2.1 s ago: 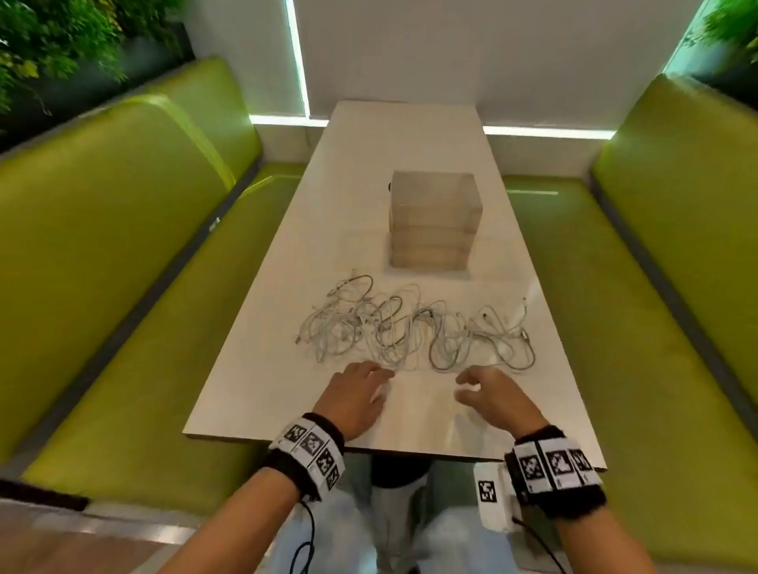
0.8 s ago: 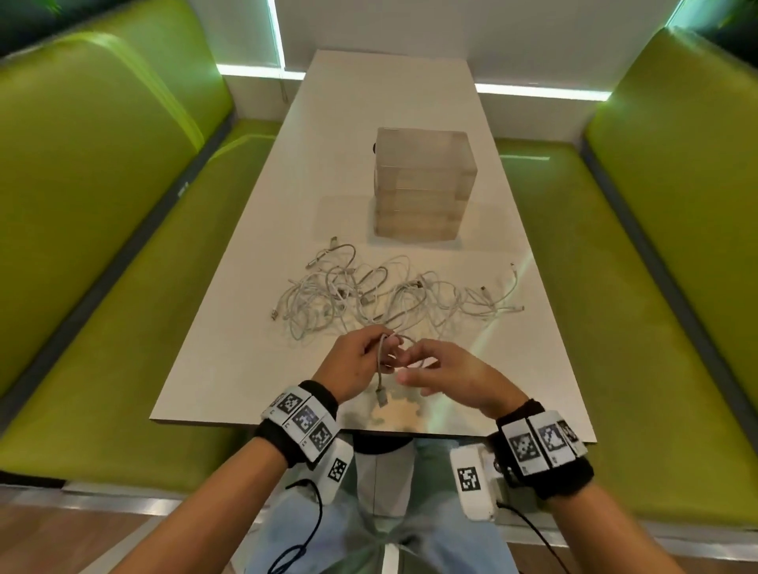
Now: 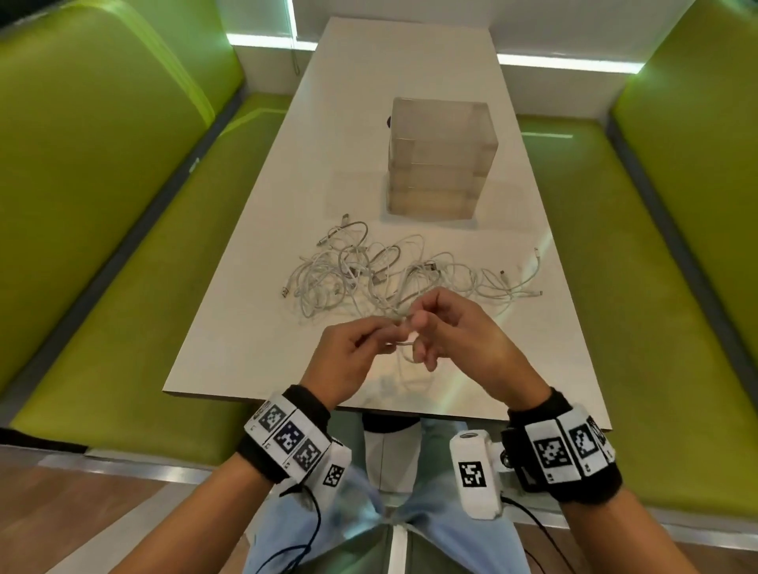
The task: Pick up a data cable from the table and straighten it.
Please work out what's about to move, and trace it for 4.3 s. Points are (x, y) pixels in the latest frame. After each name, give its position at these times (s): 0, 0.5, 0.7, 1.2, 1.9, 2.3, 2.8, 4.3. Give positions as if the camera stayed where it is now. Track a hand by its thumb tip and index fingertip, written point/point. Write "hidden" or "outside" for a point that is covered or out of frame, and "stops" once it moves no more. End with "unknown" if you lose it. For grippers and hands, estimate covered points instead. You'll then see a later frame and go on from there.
grey braided USB cable: (403, 329) (381, 336) (373, 326) (391, 306) (347, 309) (377, 301) (364, 269) (373, 284)
left hand: (390, 326)/(404, 326) (349, 293)/(371, 305) (299, 260)/(324, 272) (386, 299)/(403, 292) (298, 254)/(315, 273) (373, 297)/(380, 309) (361, 251)/(364, 277) (393, 274)/(384, 278)
right hand: (402, 320)/(410, 317) (394, 341)/(395, 359) (428, 334)/(430, 350) (410, 313)/(411, 334) (413, 297)/(415, 316) (393, 292)/(393, 310) (397, 290)/(392, 302) (400, 285)/(391, 291)

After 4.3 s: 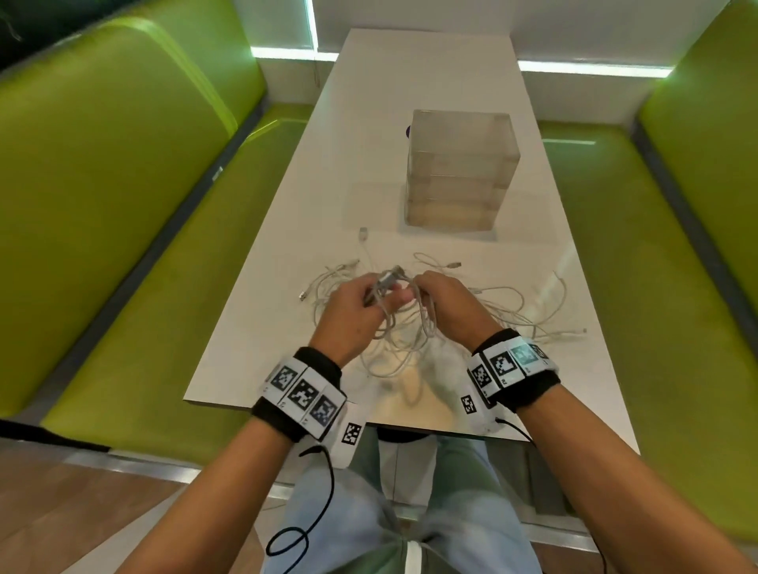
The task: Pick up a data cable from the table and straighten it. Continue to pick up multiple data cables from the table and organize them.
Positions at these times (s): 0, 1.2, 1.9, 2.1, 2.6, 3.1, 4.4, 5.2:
grey braided USB cable: (391, 298) (358, 271) (355, 329) (341, 340) (371, 372) (396, 395) (345, 413) (363, 403)
left hand: (411, 290)/(403, 293) (386, 277)/(386, 285) (383, 353)/(371, 359) (358, 334)/(360, 316) (389, 361)/(384, 359) (409, 397)/(385, 387) (314, 303)/(348, 318) (358, 315)/(376, 336)
right hand: (418, 299)/(409, 305) (427, 282)/(421, 287) (410, 315)/(396, 293) (420, 349)/(418, 350) (425, 369)/(418, 327) (412, 379)/(404, 365) (380, 462)/(368, 441) (442, 293)/(442, 292)

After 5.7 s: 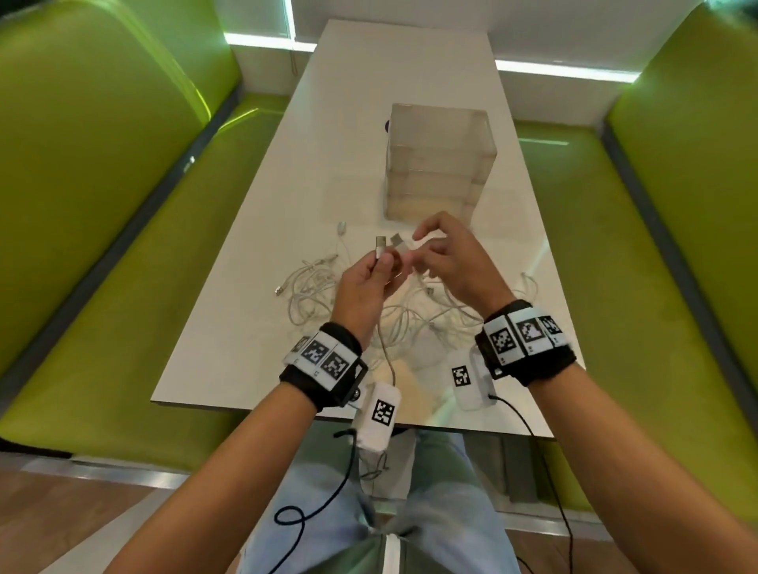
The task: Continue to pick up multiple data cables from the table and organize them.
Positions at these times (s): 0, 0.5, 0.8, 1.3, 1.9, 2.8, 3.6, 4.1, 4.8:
grey braided USB cable: (387, 359) (380, 348) (370, 357) (358, 374) (376, 369) (359, 390) (354, 395) (362, 387) (389, 369)
bunch of white data cables: (409, 305) (399, 316) (379, 308) (385, 316) (388, 320) (395, 341) (399, 338) (408, 326) (406, 338)
left hand: (387, 257)/(406, 255) (342, 244)/(365, 244) (271, 225)/(296, 241) (363, 265)/(377, 272) (372, 279)/(373, 283) (328, 271)/(343, 281) (336, 296)/(353, 323) (352, 299)/(372, 306) (379, 285)/(400, 281)
right hand: (409, 254)/(416, 241) (380, 292)/(385, 306) (406, 288)/(407, 297) (377, 265)/(375, 277) (377, 281)/(374, 295) (395, 376)/(398, 348) (459, 289)/(453, 281) (453, 266)/(454, 266) (392, 296)/(385, 291)

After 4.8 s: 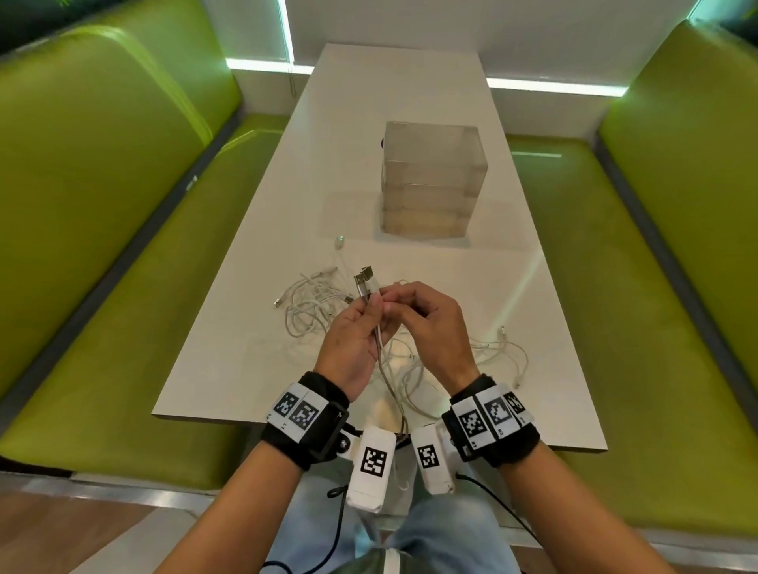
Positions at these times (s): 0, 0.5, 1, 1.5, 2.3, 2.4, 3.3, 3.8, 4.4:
grey braided USB cable: (386, 379) (384, 366) (369, 380) (376, 365) (383, 356) (379, 351) (377, 345) (377, 369) (378, 367)
bunch of white data cables: (397, 343) (392, 333) (399, 327) (386, 317) (393, 326) (389, 324) (389, 321) (398, 325) (398, 323)
left hand: (376, 296)/(396, 291) (306, 248)/(323, 256) (379, 278)/(381, 288) (322, 246)/(329, 263) (346, 242)/(342, 262) (330, 230)/(329, 250) (344, 224)/(344, 239) (397, 266)/(377, 291) (377, 264)/(373, 278)
right hand: (388, 306)/(381, 301) (411, 302)/(404, 305) (394, 273)/(396, 285) (414, 273)/(406, 281) (389, 279)/(392, 283) (392, 280)/(397, 285) (384, 294)/(392, 295) (396, 273)/(403, 280) (384, 274)/(395, 275)

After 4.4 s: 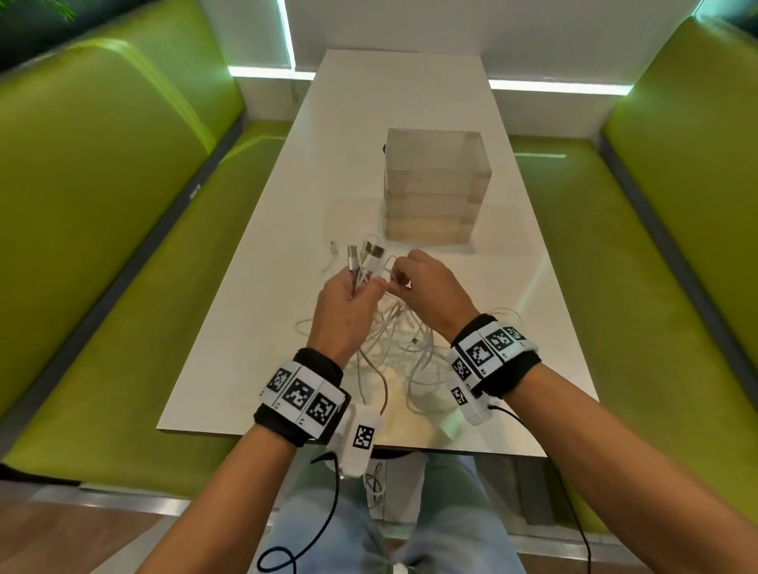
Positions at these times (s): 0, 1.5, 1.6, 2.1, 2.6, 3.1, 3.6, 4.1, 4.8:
grey braided USB cable: (383, 381) (350, 390) (350, 396) (336, 433) (363, 409) (376, 411) (377, 416) stops
bunch of white data cables: (403, 335) (396, 333) (397, 334) (399, 358) (402, 340) (412, 343) stops
left hand: (380, 276)/(376, 290) (311, 275)/(331, 284) (320, 284)/(337, 294) (378, 361)/(382, 377) (325, 288)/(328, 317) (349, 305)/(369, 314) (352, 314)/(367, 323) (355, 318)/(368, 325) (355, 324)/(368, 328)
right hand: (387, 285)/(398, 285) (383, 424)/(367, 422) (385, 438)/(364, 432) (391, 329)/(372, 321) (379, 468)/(365, 448) (478, 372)/(476, 358) (473, 359)/(455, 341) (454, 374)/(455, 366) (458, 361)/(470, 333)

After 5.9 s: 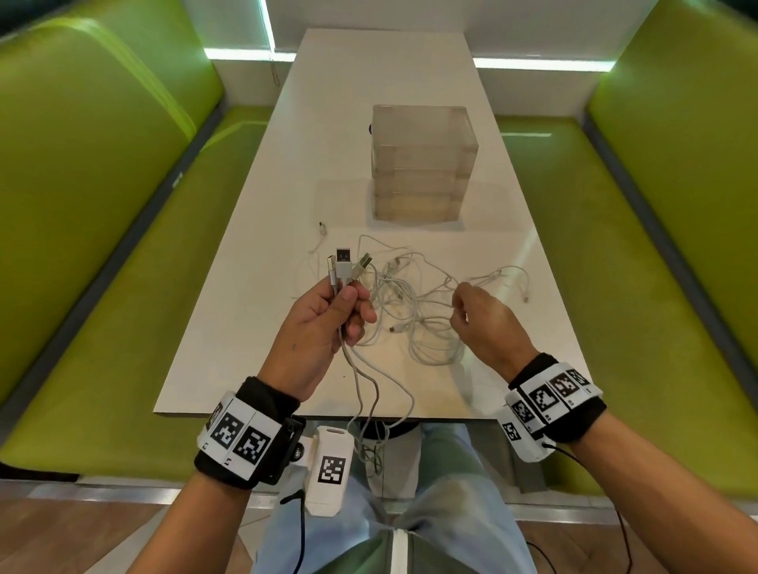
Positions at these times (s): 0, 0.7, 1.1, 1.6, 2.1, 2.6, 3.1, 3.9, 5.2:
grey braided USB cable: (375, 386) (396, 374) (391, 365) (338, 355) (380, 364) (380, 358) (368, 347) (349, 344) (347, 377)
bunch of white data cables: (409, 308) (411, 319) (381, 309) (375, 307) (398, 315) (387, 298) (378, 291) (364, 281) (377, 301)
left hand: (350, 288)/(366, 296) (380, 274)/(405, 268) (339, 252)/(357, 260) (271, 221)/(293, 237) (373, 256)/(382, 262) (321, 233)/(337, 255) (283, 216)/(306, 239) (260, 211)/(284, 228) (389, 285)/(379, 308)
right hand: (459, 307)/(458, 309) (393, 263)/(406, 239) (388, 318)/(389, 318) (408, 261)/(401, 274) (387, 279)/(389, 292) (394, 261)/(388, 264) (393, 254)/(391, 255) (400, 269)/(399, 232) (382, 286)/(361, 242)

